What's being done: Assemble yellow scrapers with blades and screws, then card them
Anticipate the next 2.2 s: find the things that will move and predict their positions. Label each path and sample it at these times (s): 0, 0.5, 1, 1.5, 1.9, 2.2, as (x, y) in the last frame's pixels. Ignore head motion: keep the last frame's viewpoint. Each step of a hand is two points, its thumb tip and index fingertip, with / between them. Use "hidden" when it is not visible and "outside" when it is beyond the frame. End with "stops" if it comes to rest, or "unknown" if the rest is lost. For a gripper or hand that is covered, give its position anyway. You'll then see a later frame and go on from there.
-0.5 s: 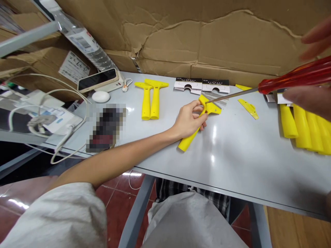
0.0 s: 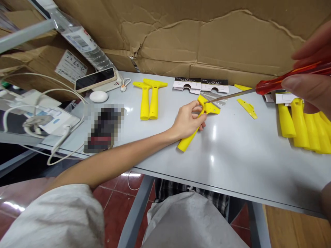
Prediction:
yellow plastic scraper: (199, 123) (197, 118) (196, 117) (196, 117) (197, 115) (197, 118)
red-handled screwdriver: hidden (251, 117) (237, 110) (234, 116) (232, 119) (235, 120)
left hand: (208, 115)/(205, 110) (208, 109)/(203, 102) stops

